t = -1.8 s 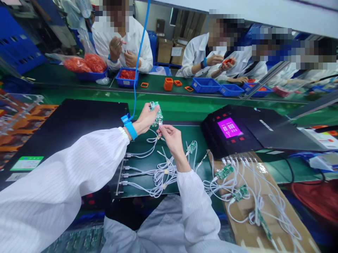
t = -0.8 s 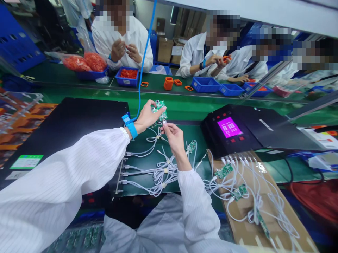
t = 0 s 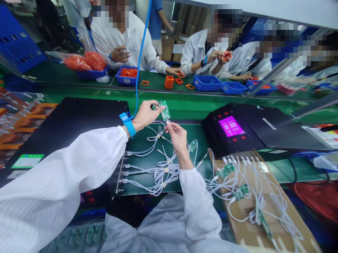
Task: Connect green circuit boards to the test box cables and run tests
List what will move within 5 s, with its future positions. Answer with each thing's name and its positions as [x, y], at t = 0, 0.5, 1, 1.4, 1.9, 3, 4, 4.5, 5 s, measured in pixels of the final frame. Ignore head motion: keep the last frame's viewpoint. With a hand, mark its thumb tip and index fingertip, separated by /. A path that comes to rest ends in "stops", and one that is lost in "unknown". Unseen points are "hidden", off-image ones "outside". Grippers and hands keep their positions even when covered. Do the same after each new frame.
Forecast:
green circuit board: [166, 113] [165, 115] [166, 115] [166, 117] [164, 115] [167, 120] [166, 120] [165, 119] [168, 118]
thin grey test lead: hidden [195, 155] [195, 144] [174, 126] [172, 126] [179, 124] [184, 124] [181, 125] [181, 124]
left hand: [164, 106]/[158, 111] [164, 108]/[159, 112] [167, 111]/[167, 111] [167, 113]/[168, 113] [167, 116]/[167, 116] stops
right hand: [166, 123]/[166, 125] [165, 124]/[165, 125] [180, 121]/[181, 120] [171, 119]/[169, 116] [171, 118]/[169, 116] [173, 116]/[171, 116] [172, 116]/[169, 117] [172, 118]/[169, 118] [173, 116]/[171, 117]

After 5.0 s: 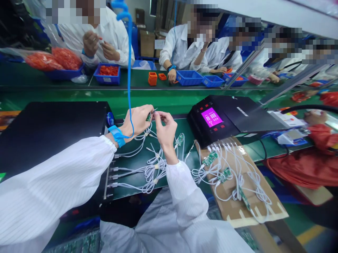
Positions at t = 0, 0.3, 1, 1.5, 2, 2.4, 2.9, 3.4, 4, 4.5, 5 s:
green circuit board: [151, 115] [148, 118] [143, 113] [138, 118] [131, 129] stops
green circuit board: hidden hidden hidden hidden [142, 123] [145, 123] [145, 122] [145, 122] [150, 126] [154, 125] [154, 126]
white USB cable: [155, 160] [155, 160] [155, 160] [155, 160] [154, 157] [154, 157] [155, 158] [154, 157] [157, 153] [159, 154] [161, 153]
thin grey test lead: [156, 121] [151, 123] [153, 129] [153, 133] [160, 130] [160, 130] [160, 130] [160, 130] [160, 130] hidden hidden
left hand: [149, 116]/[152, 115] [150, 117]/[152, 116] [152, 110]/[152, 110] [146, 114]/[141, 114] [146, 117]/[144, 116] [145, 117]/[145, 112] [144, 116]/[144, 111] [145, 116]/[145, 111] [151, 121]/[149, 117] [154, 120]/[151, 116] [156, 120]/[151, 117]
right hand: [156, 113]/[155, 114] [157, 114]/[154, 115] [156, 113]/[156, 108] [149, 120]/[147, 120] [158, 141]/[157, 139] [157, 141]/[159, 140] [154, 150]/[160, 148] [158, 150]/[166, 154] [172, 139]/[165, 144] [163, 135]/[160, 135] [164, 135]/[160, 135]

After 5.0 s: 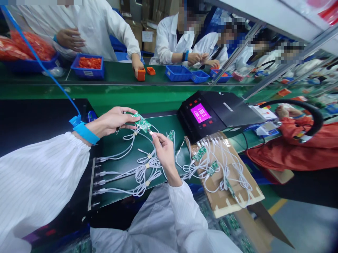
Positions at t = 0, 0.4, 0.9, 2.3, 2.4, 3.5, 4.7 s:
green circuit board: [143, 124] [143, 125] [144, 125] [146, 124] [146, 125] [132, 141] [137, 138]
left hand: [144, 119]/[139, 115] [145, 120]/[138, 115] [147, 120]/[140, 115] [147, 120]/[140, 115] [147, 120]/[140, 115] [132, 138]/[127, 135] [135, 138]/[131, 136]
right hand: [153, 134]/[149, 134] [153, 133]/[149, 134] [155, 134]/[148, 133] [157, 132]/[151, 130] [156, 132]/[151, 131] [150, 145]/[146, 141] [170, 149]/[172, 150]

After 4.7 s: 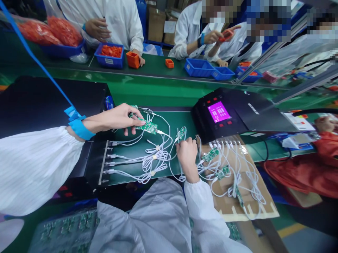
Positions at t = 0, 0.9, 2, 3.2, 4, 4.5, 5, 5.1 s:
green circuit board: [134, 118] [131, 118] [132, 124] [135, 123] [137, 126] [140, 125] stops
thin grey test lead: [182, 155] [179, 144] [146, 142] [148, 140] [144, 138] [146, 137] [147, 136] [158, 133]
left hand: [147, 127]/[143, 124] [143, 126]/[141, 125] [141, 135]/[138, 133] [142, 132]/[142, 132] [140, 132]/[140, 134] [143, 131]/[142, 134] [143, 131]/[143, 134] [145, 130]/[144, 133]
right hand: [179, 145]/[181, 146] [176, 138]/[178, 136] [141, 140]/[137, 137] [143, 139]/[138, 136] [141, 140]/[136, 137] [142, 139]/[138, 135] [141, 142]/[136, 138] [146, 139]/[142, 135]

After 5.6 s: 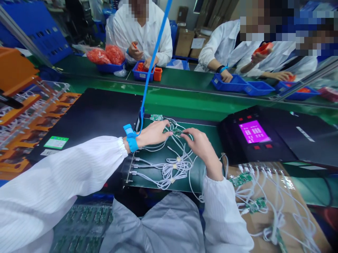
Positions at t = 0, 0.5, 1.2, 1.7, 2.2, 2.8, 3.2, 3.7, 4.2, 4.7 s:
green circuit board: [176, 132] [172, 136] [174, 139] stops
green circuit board: [167, 129] [165, 132] [164, 137] [164, 140] [164, 143] [175, 136] [176, 135] stops
white USB cable: [174, 167] [174, 167] [176, 166] [172, 168] [181, 170] [180, 167] [179, 167] stops
thin grey test lead: [185, 140] [182, 146] [188, 146] hidden hidden hidden hidden hidden hidden hidden
left hand: [172, 133]/[170, 128] [172, 134]/[168, 130] [171, 141]/[167, 141] [183, 138]/[167, 137] [170, 135]/[173, 132] [178, 129]/[177, 127] [178, 128]/[176, 124] [179, 128]/[177, 125] [182, 128]/[178, 125] [182, 134]/[176, 126]
right hand: [181, 135]/[180, 133] [175, 138]/[173, 135] [179, 161]/[179, 159] [175, 165]/[174, 166] [185, 162]/[180, 159] [183, 156]/[179, 156] [186, 154]/[179, 157] [186, 153]/[181, 156] stops

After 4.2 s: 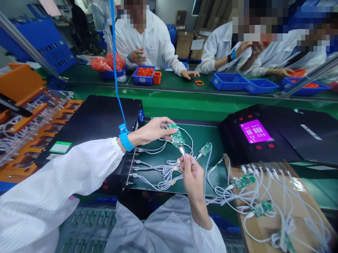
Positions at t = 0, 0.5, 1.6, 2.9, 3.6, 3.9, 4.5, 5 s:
green circuit board: [176, 136] [176, 138] [174, 142] [161, 147] [162, 149] [162, 149] stops
thin grey test lead: hidden hidden [178, 152] [164, 152] [165, 153] stops
left hand: [179, 130]/[176, 127] [179, 136]/[174, 129] [172, 138]/[170, 137] [167, 146]/[160, 150] [168, 148]/[161, 150] [168, 149]/[153, 154] stops
right hand: [186, 154]/[180, 162] [186, 154]/[181, 160] [177, 154]/[172, 155] [161, 154]/[159, 151] [163, 154]/[160, 151] [163, 156]/[160, 153] [162, 155]/[159, 151] [160, 157]/[157, 153]

